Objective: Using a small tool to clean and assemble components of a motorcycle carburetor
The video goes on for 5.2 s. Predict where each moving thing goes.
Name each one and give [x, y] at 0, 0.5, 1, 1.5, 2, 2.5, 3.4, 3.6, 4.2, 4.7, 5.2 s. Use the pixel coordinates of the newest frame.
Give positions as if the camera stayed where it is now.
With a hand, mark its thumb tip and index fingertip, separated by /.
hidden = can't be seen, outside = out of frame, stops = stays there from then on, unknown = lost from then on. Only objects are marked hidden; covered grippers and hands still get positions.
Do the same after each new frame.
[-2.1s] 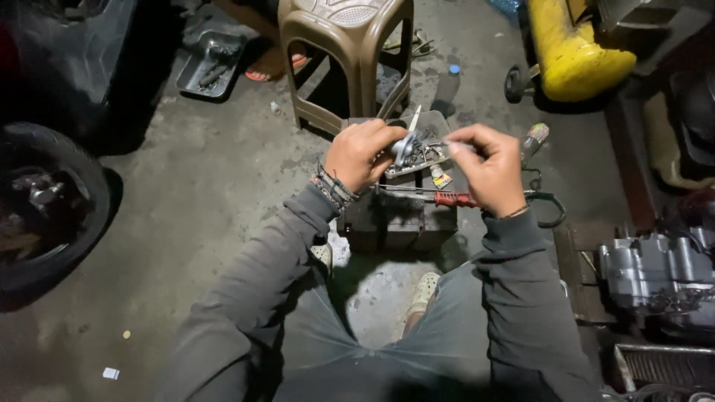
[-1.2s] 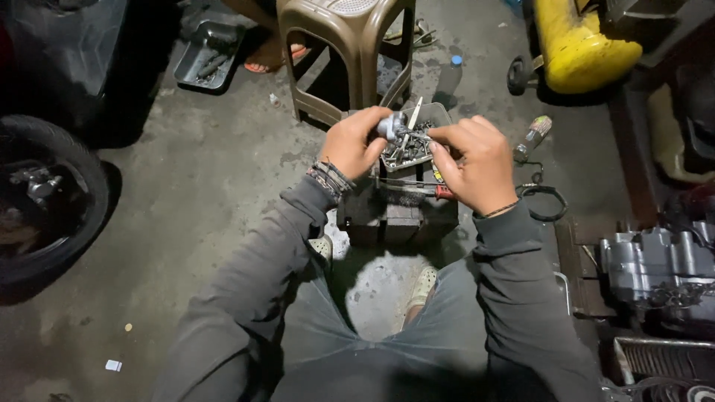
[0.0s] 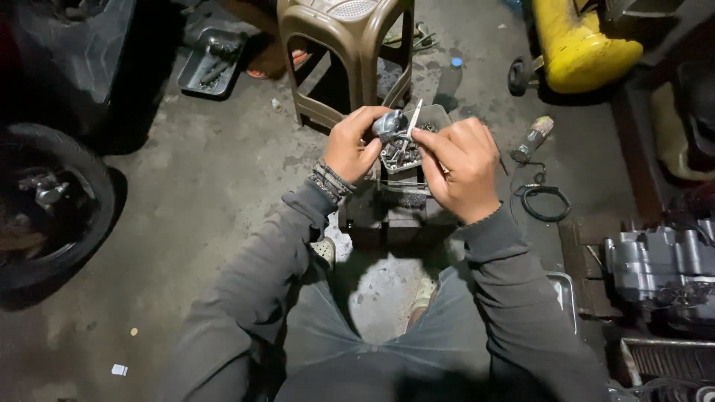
small silver flanged metal part: [388, 124] [376, 115] [385, 120] [386, 120] [385, 123] [393, 127] [397, 131] [388, 122] [391, 129] [391, 136] [394, 143]
thin metal pick tool: [407, 136] [414, 137] [410, 142] [414, 143] [411, 136] [422, 152] [419, 134] [423, 133] [417, 136] [434, 144] [425, 142]
left hand: [377, 137]/[394, 114] [377, 126]/[382, 105] [383, 134]/[390, 113] [385, 135]/[391, 112] [382, 139]/[387, 116] [394, 142]/[393, 117] [394, 146]/[402, 120] [390, 138]/[393, 114] [386, 136]/[393, 113] [390, 139]/[396, 119] [391, 147]/[401, 126]
right hand: [424, 142]/[413, 134] [435, 142]/[420, 137] [427, 149]/[415, 145] [432, 149]/[421, 149] [432, 144]/[418, 138] [413, 156]/[406, 141] [433, 137]/[416, 131] [442, 135]/[426, 127] [439, 147]/[422, 134] [434, 144]/[421, 129] [427, 145]/[416, 127]

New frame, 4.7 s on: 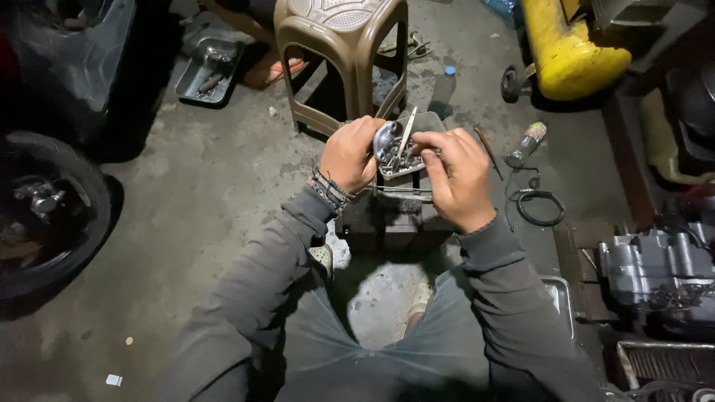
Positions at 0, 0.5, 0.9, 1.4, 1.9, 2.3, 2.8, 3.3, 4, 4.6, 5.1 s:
thin metal pick tool: [427, 150] [418, 148] [427, 159] [427, 144] [413, 161] [422, 154] [430, 162] [433, 149] [422, 148] [427, 148] [427, 153]
left hand: [384, 145]/[390, 125] [386, 153]/[395, 132] [387, 163]/[397, 141] [383, 153]/[393, 134] [386, 157]/[396, 139] [385, 158]/[394, 139] [387, 161]/[398, 141] [384, 163]/[395, 141] [383, 162]/[391, 145] stops
right hand: [427, 150]/[414, 135] [420, 151]/[409, 133] [415, 153]/[403, 138] [427, 144]/[413, 128] [405, 159]/[395, 144] [432, 154]/[416, 135] [420, 157]/[407, 141] [432, 147]/[420, 133] [415, 148]/[407, 133] [425, 146]/[412, 125] [421, 150]/[409, 130]

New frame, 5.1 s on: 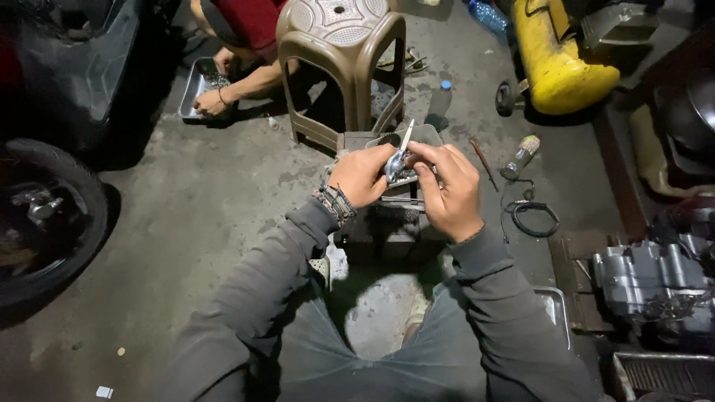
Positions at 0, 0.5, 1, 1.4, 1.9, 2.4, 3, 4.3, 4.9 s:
right hand: [420, 163]/[408, 144] [421, 162]/[409, 147] [413, 164]/[403, 152] [416, 160]/[405, 151] [428, 161]/[413, 151] [424, 159]/[413, 152] [416, 163]/[406, 156] [416, 166]/[404, 160] [428, 160]/[419, 152]

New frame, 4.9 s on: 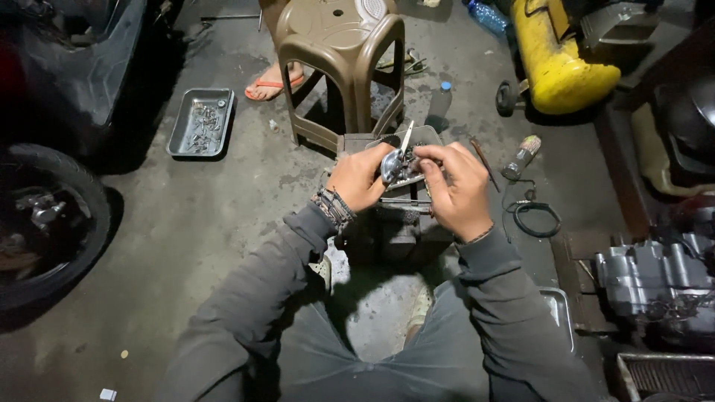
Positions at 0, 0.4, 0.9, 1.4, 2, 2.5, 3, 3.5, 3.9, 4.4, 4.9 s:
small silver flanged metal part: [391, 168] [388, 166] [383, 160] [388, 162] [394, 164] [392, 164] [392, 167] [381, 150] [380, 148] [383, 146] [386, 150]
thin metal pick tool: [428, 162] [420, 169] [425, 163] [434, 156] [429, 158] [431, 157] [434, 151] [457, 146] stops
left hand: [387, 174]/[395, 156] [387, 172]/[393, 156] [385, 169]/[390, 151] [384, 173]/[393, 153] [389, 176]/[395, 160] [390, 176]/[394, 157] [397, 181]/[393, 163] [392, 166]/[394, 150] [387, 157]/[396, 147] stops
right hand: [425, 160]/[416, 152] [410, 166]/[401, 160] [421, 162]/[412, 154] [433, 154]/[420, 145] [432, 150]/[418, 148] [429, 149]/[418, 144] [431, 146]/[420, 142] [454, 138]/[442, 132] stops

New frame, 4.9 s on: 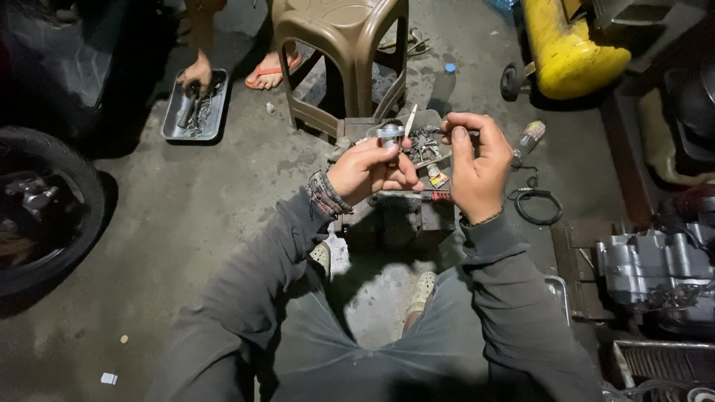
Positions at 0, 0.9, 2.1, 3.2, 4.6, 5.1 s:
small silver flanged metal part: [390, 135] [392, 140] [397, 150] stops
thin metal pick tool: [464, 133] [463, 132] [453, 141] [451, 143] [455, 138] [442, 138]
left hand: [390, 143]/[407, 140] [387, 148]/[404, 146] [390, 154]/[411, 160] [400, 161]/[402, 155] [406, 166]/[405, 143] [408, 169]/[404, 146]
right hand: [462, 123]/[450, 117] [462, 123]/[451, 115] [455, 134]/[440, 129] [456, 133]/[442, 127] [470, 126]/[456, 115] [458, 125]/[446, 116]

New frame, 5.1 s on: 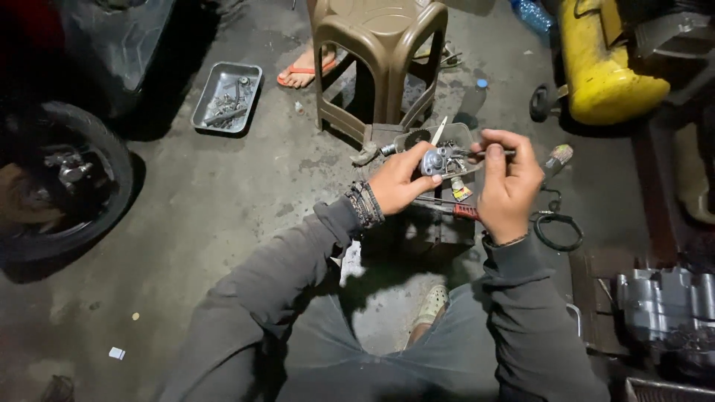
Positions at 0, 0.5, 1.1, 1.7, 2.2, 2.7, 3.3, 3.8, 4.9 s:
right hand: [499, 144]/[487, 133] [491, 144]/[478, 135] [489, 145]/[476, 136] [482, 147]/[468, 140] [486, 146]/[470, 139] [487, 147]/[471, 141] [488, 146]/[475, 139] [484, 150]/[467, 146] [502, 148]/[486, 139]

